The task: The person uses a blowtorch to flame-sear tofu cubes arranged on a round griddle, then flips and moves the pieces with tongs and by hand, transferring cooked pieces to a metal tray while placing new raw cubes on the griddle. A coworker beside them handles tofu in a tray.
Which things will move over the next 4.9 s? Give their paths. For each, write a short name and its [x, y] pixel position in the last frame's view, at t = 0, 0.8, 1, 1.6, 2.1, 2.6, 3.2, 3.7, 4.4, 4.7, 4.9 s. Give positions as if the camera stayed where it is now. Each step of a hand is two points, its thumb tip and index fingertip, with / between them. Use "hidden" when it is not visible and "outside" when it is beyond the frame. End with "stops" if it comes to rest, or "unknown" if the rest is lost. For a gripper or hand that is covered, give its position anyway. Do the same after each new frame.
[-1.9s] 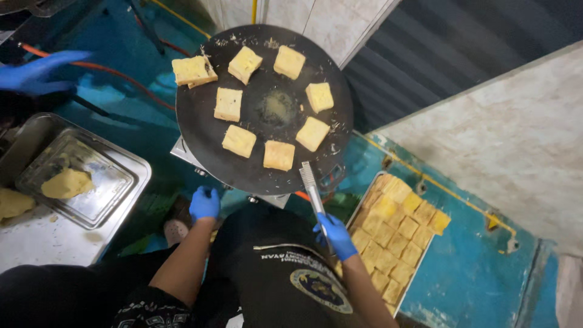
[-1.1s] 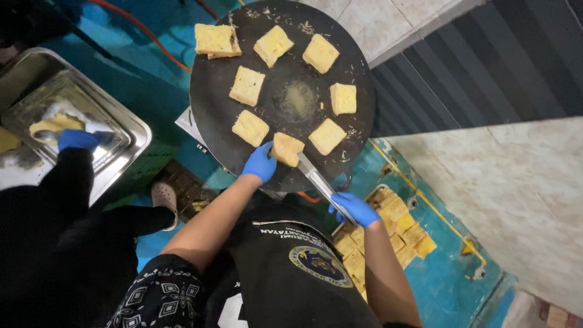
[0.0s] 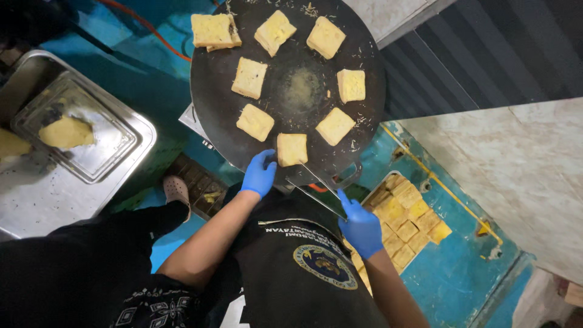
metal tongs: [319, 191] [341, 175] [360, 166] [360, 156] [371, 152] [336, 173] [336, 166] [354, 134] [374, 123] [385, 103] [394, 98]
square yellow tofu piece: [334, 126] [334, 126] [334, 126] [331, 121] [347, 121] [326, 133] [325, 131] [321, 130] stops
left hand: [274, 164]/[272, 150] [280, 157]/[280, 146] [286, 170]/[288, 164] [269, 171]/[271, 164] [275, 169]/[277, 163] [275, 166]/[278, 161] [295, 172]/[298, 169] [328, 148]/[308, 136] [320, 154]/[309, 145] [319, 178]/[323, 174] [312, 174]/[314, 168]
right hand: [342, 216]/[340, 189] [347, 203]/[344, 201] [366, 184]/[363, 194] [368, 167]/[365, 174] [377, 178]/[388, 164] [344, 207]/[359, 178] [348, 197]/[355, 167] [373, 154]/[368, 143] [388, 144]/[386, 139] [402, 113]/[397, 115] [414, 105]/[408, 107]

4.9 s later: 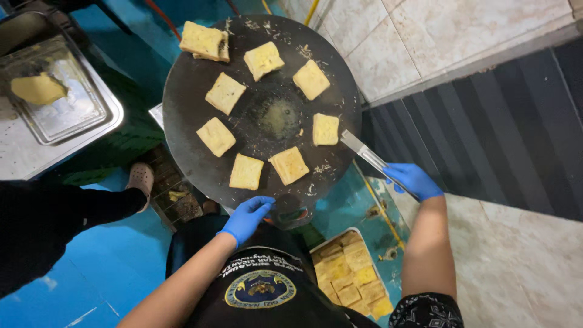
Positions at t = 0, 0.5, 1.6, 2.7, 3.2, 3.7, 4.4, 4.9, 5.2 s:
metal tongs: [372, 159] [362, 173] [366, 146] [341, 111] [351, 102] [357, 118] [292, 94] [313, 77] [293, 102]
square yellow tofu piece: [325, 129] [325, 129] [337, 114] [318, 132] stops
square yellow tofu piece: [311, 79] [311, 79] [311, 79] [313, 78] [322, 67] [315, 90] stops
square yellow tofu piece: [263, 60] [263, 60] [263, 60] [263, 60] [263, 60] [263, 60] [262, 55] [294, 41] [282, 66]
left hand: [268, 207]/[274, 202] [265, 204]/[271, 199] [263, 206]/[270, 200] [244, 207]/[251, 202] [248, 206]/[254, 200] [256, 200]/[263, 196] [222, 202]/[230, 197] [213, 198]/[222, 193] [212, 195]/[222, 190]
right hand: [387, 170]/[383, 170] [373, 183]/[368, 185] [373, 166]/[381, 153] [348, 123]/[346, 127] [353, 120]/[361, 110] [375, 146]/[380, 122] [291, 99]/[289, 107] [311, 99]/[323, 86] [310, 129]/[313, 102]

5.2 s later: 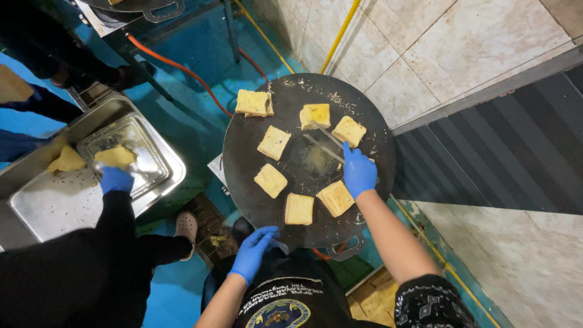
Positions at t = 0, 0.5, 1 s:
metal tongs: [328, 144] [323, 148] [320, 159]
right hand: [346, 165]/[346, 142] [323, 158]/[323, 159] [329, 166]/[327, 168]

